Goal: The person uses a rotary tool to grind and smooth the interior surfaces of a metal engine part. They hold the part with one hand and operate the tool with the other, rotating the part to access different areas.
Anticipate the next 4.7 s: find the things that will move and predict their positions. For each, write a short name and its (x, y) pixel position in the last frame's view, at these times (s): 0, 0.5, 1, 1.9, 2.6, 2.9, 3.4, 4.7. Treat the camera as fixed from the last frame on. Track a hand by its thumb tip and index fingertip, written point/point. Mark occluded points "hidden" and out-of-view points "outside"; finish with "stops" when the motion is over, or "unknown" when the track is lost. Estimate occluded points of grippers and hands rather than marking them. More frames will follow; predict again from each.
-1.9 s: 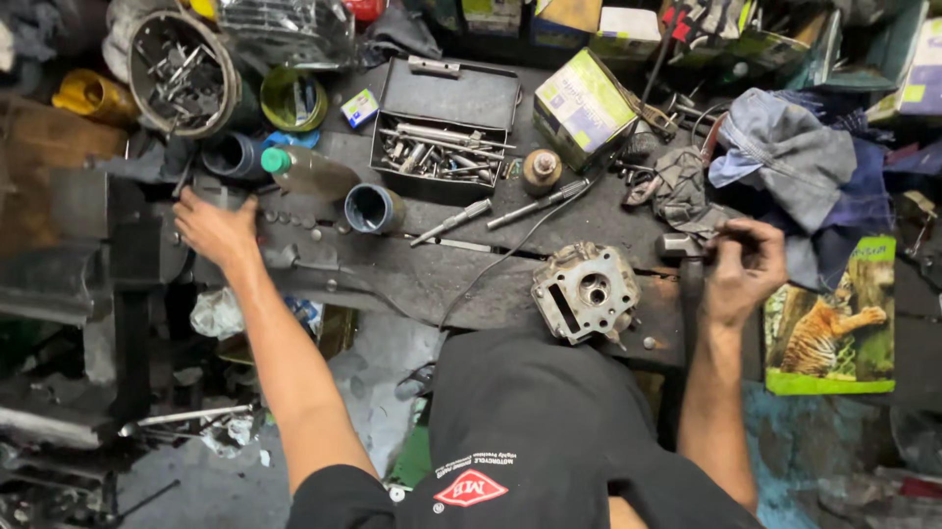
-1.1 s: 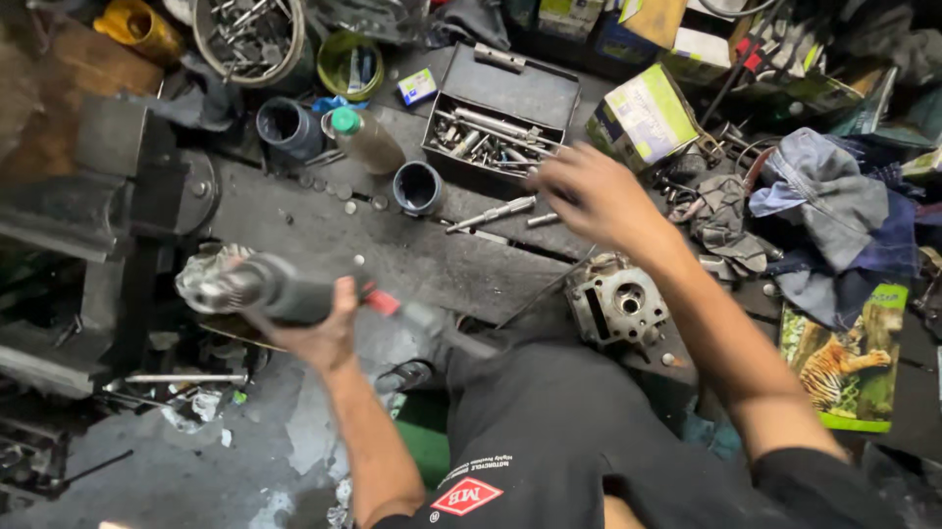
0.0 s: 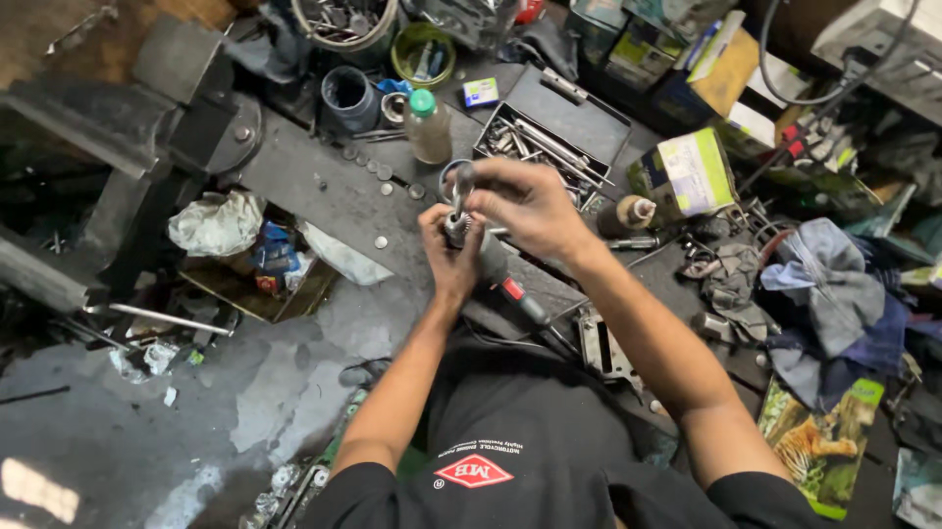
grey electric drill: (489, 259) (490, 306) (490, 314) (480, 337) (480, 341) (476, 344) (475, 351) (454, 364)
grinding bit: (462, 187) (451, 254) (449, 274) (433, 304) (430, 312) (427, 319) (427, 326) (398, 340)
left hand: (479, 216)/(452, 205) (485, 265)/(466, 243) (489, 273)/(468, 277) (470, 293)/(449, 325) (470, 297)/(450, 328) (468, 300)/(449, 331) (471, 311)/(448, 339) (454, 348)/(445, 357)
right hand: (472, 200)/(459, 178) (477, 264)/(471, 236) (494, 345)/(511, 301) (492, 362)/(499, 322) (490, 367)/(496, 331) (487, 369)/(494, 333) (486, 375)/(493, 337) (463, 392)/(476, 354)

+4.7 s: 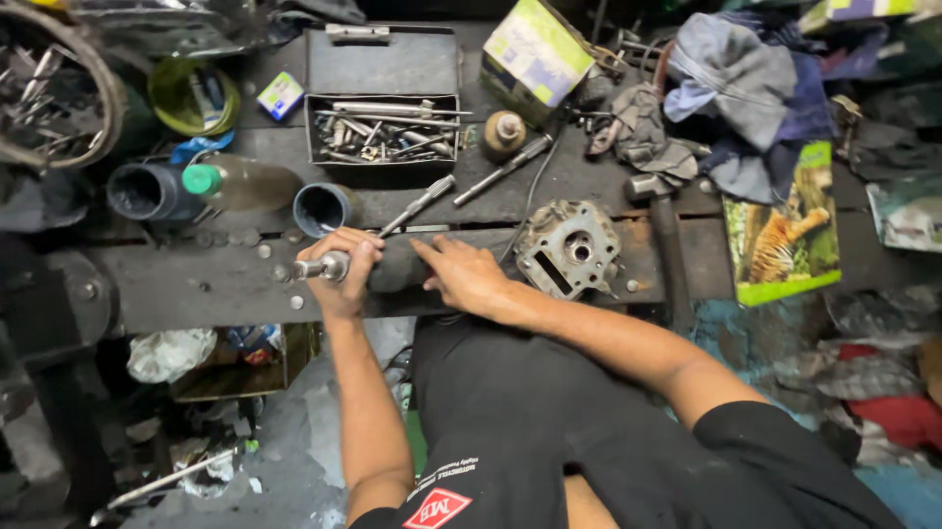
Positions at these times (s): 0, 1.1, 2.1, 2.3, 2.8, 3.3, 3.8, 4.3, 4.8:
grey electric drill: (391, 264) (434, 297) (393, 281) (386, 270) (363, 258) (389, 278) (400, 281) (405, 279) (409, 282)
grinding bit: (291, 270) (367, 306) (309, 248) (288, 233) (298, 198) (357, 220) (374, 231) stops
metal chuck key: hidden hidden hidden hidden (371, 213) (395, 232) (442, 252) (448, 238) (427, 243)
left hand: (369, 241)/(366, 258) (426, 279)/(416, 292) (373, 225)/(373, 245) (361, 213)/(363, 230) (341, 238)/(321, 200) (370, 254)/(350, 226) (392, 260)/(368, 239) (395, 262)/(377, 235) (399, 257)/(382, 241)
right hand: (429, 290)/(417, 242) (468, 318)/(458, 269) (367, 142)/(350, 144) (347, 139)/(332, 134) (380, 216)/(376, 197) (396, 243)/(400, 232) (451, 242)/(433, 226) (451, 233)/(444, 219) (419, 257)/(418, 243)

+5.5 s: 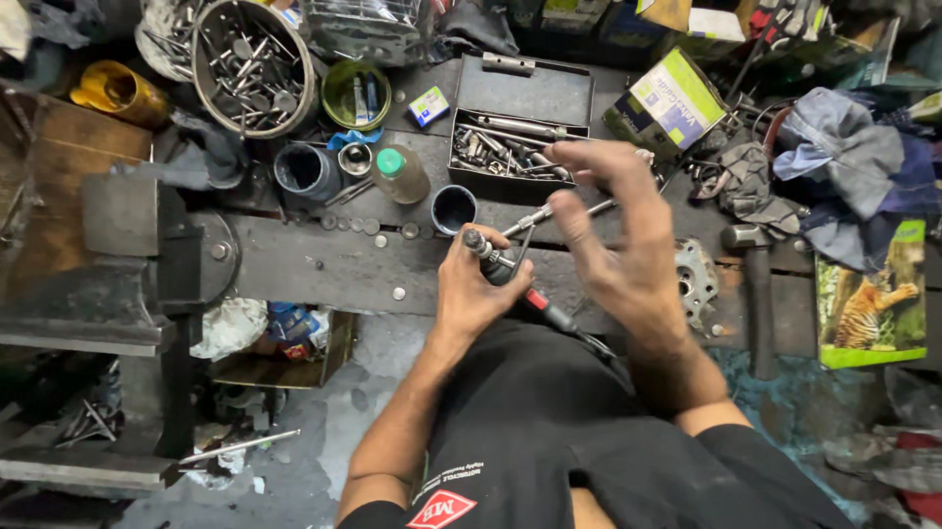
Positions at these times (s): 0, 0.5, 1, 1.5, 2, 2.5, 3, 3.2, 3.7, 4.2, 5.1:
grey electric drill: (508, 276) (496, 271) (472, 281) (493, 244) (506, 238) (503, 236) (515, 245) (513, 245) (514, 246) (509, 248) (508, 234)
grinding bit: (473, 238) (466, 241) (433, 274) (458, 213) (472, 199) (471, 195) (483, 203) (477, 207) (472, 207) (464, 212) (455, 202)
metal chuck key: (521, 251) (512, 257) (475, 279) (522, 228) (537, 221) (530, 217) (535, 224) (533, 224) (529, 223) (524, 224) (520, 215)
left hand: (526, 265)/(499, 243) (517, 274)/(493, 242) (493, 281)/(461, 264) (511, 237)/(486, 224) (525, 240)/(508, 178) (534, 235)/(506, 174) (532, 239)/(524, 192) (535, 238)/(464, 155) (526, 237)/(456, 149) (523, 237)/(456, 149) (518, 228)/(459, 148)
right hand: (550, 195)/(557, 151) (495, 161)/(476, 144) (479, 230)/(477, 209) (510, 242)/(509, 240) (517, 232)/(523, 227) (507, 231)/(517, 208) (746, 106)/(775, 62) (508, 114)/(522, 88) (576, 148)/(564, 120) (614, 175)/(606, 127) (485, 109)/(493, 102)

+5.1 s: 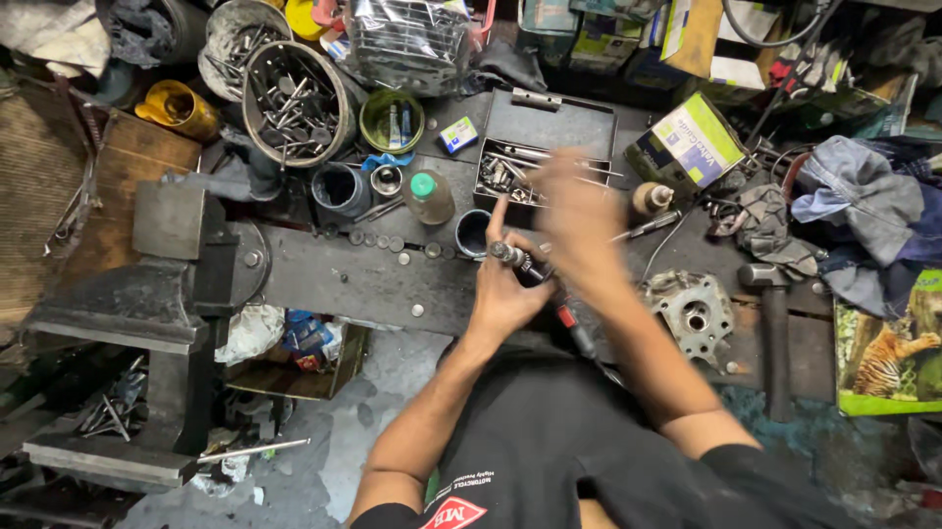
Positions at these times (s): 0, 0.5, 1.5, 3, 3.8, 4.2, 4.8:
grey electric drill: (545, 282) (537, 280) (535, 278) (577, 380) (801, 517) outside (836, 497)
metal engine cylinder head: (689, 316) (689, 316) (689, 316) (689, 316) (689, 316) (689, 316) (747, 311)
grinding bit: (497, 250) (500, 246) (495, 251) (776, 336) outside (941, 409) (937, 337)
metal chuck key: (557, 265) (555, 260) (568, 193) hidden hidden hidden hidden
left hand: (553, 277)/(505, 202) (554, 274)/(533, 229) (554, 289)/(520, 226) (628, 338)/(683, 409) (726, 396)/(787, 337) (609, 334)/(722, 322) (701, 356)/(784, 274)
right hand: (536, 177)/(542, 170) (666, 272)/(657, 231) (570, 200)/(573, 184) (544, 438)/(542, 399) (713, 515)/(724, 502) outside (753, 516)/(755, 498)

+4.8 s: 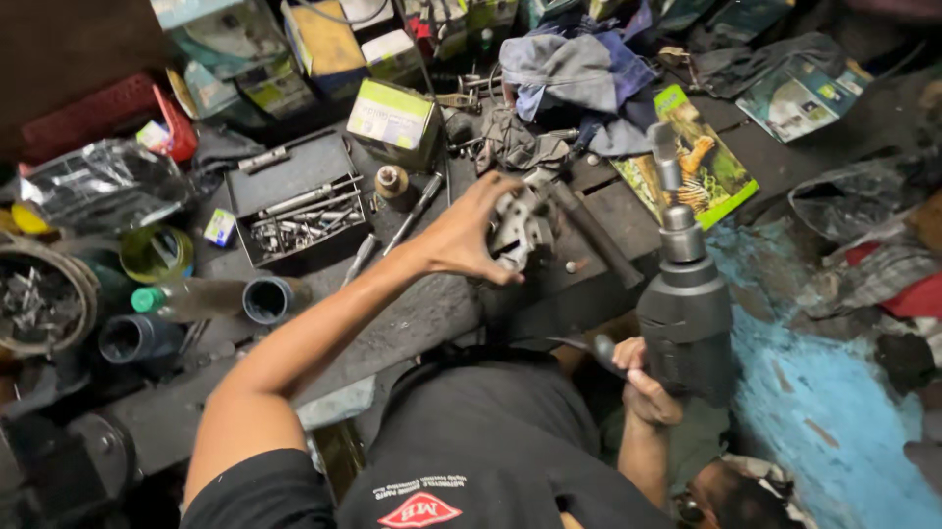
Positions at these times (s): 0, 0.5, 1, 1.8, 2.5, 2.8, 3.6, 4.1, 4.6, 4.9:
grey electric drill: (686, 320) (848, 290) (678, 239) (629, 261) (546, 334) (531, 320) (382, 278) (427, 383) (492, 351) (491, 391)
metal engine cylinder head: (518, 228) (412, 269) (423, 280) (428, 291) (418, 288) (415, 290) (420, 292) (418, 292) (426, 289) (427, 289)
grinding bit: (665, 156) (795, 87) (555, 136) (491, 205) (430, 299) (429, 302) (397, 313) (372, 323) (404, 303) (416, 305)
left hand: (512, 282)/(524, 184) (449, 308)/(400, 228) (427, 277)/(377, 230) (400, 264)/(380, 265) (417, 342)/(366, 295) (418, 344)/(364, 298) (425, 344)/(371, 300) (423, 347)/(369, 303) (430, 344)/(373, 308) (435, 344)/(376, 310)
right hand: (641, 377)/(638, 361) (771, 343)/(806, 299) (682, 311)/(682, 260) (660, 329)/(647, 305) (595, 388)/(564, 314) (599, 370)/(546, 298) (415, 276)/(384, 237) (476, 449)/(445, 347) (537, 406)/(507, 316) (514, 453)/(511, 368)

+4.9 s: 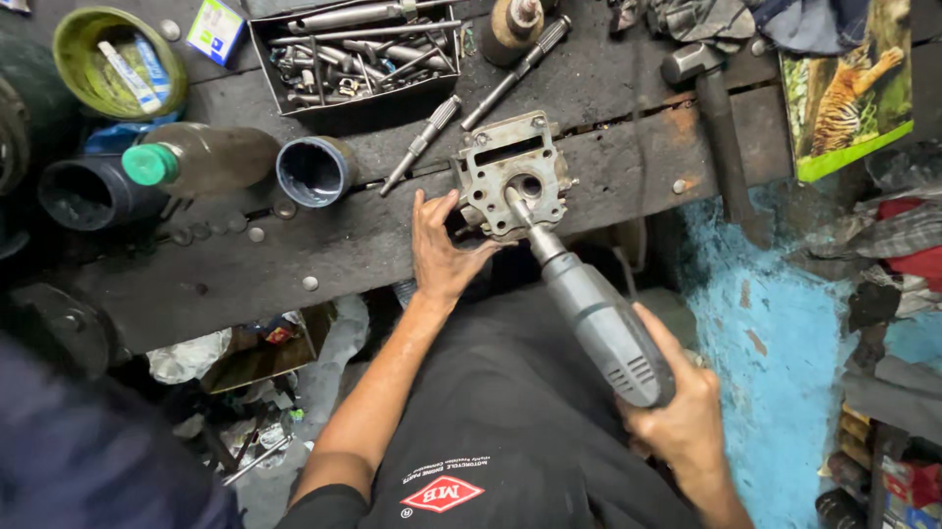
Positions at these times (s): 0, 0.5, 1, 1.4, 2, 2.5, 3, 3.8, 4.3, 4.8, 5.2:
grey electric drill: (603, 323) (684, 214) (554, 144) (566, 308) (661, 216) (610, 302) (671, 92) (564, 282) (654, 95) (489, 245) (563, 298)
metal engine cylinder head: (512, 176) (516, 169) (511, 172) (514, 165) (508, 161) (512, 156) (502, 152) (494, 148) (487, 147) (477, 131) (489, 147)
grinding bit: (517, 203) (530, 187) (521, 200) (509, 218) (519, 180) (514, 185) (517, 156) (491, 184) (501, 152) (495, 163) (488, 175)
left hand: (505, 242)/(453, 196) (510, 232)/(459, 184) (502, 228)/(457, 178) (500, 228)/(456, 181) (496, 222)/(455, 177) (502, 221)/(452, 175) (495, 214)/(448, 168) (486, 215)/(435, 169) (481, 208)/(432, 159) (470, 200)/(427, 161) (481, 216)/(430, 170)
right hand: (622, 391)/(641, 306) (753, 283)/(734, 234) (666, 170)/(672, 120) (620, 390)/(604, 275) (715, 294)/(706, 212) (610, 381)/(632, 298) (758, 138)/(738, 94) (634, 367)/(619, 249) (739, 139)/(718, 91) (548, 281)/(551, 208) (615, 387)/(614, 260)

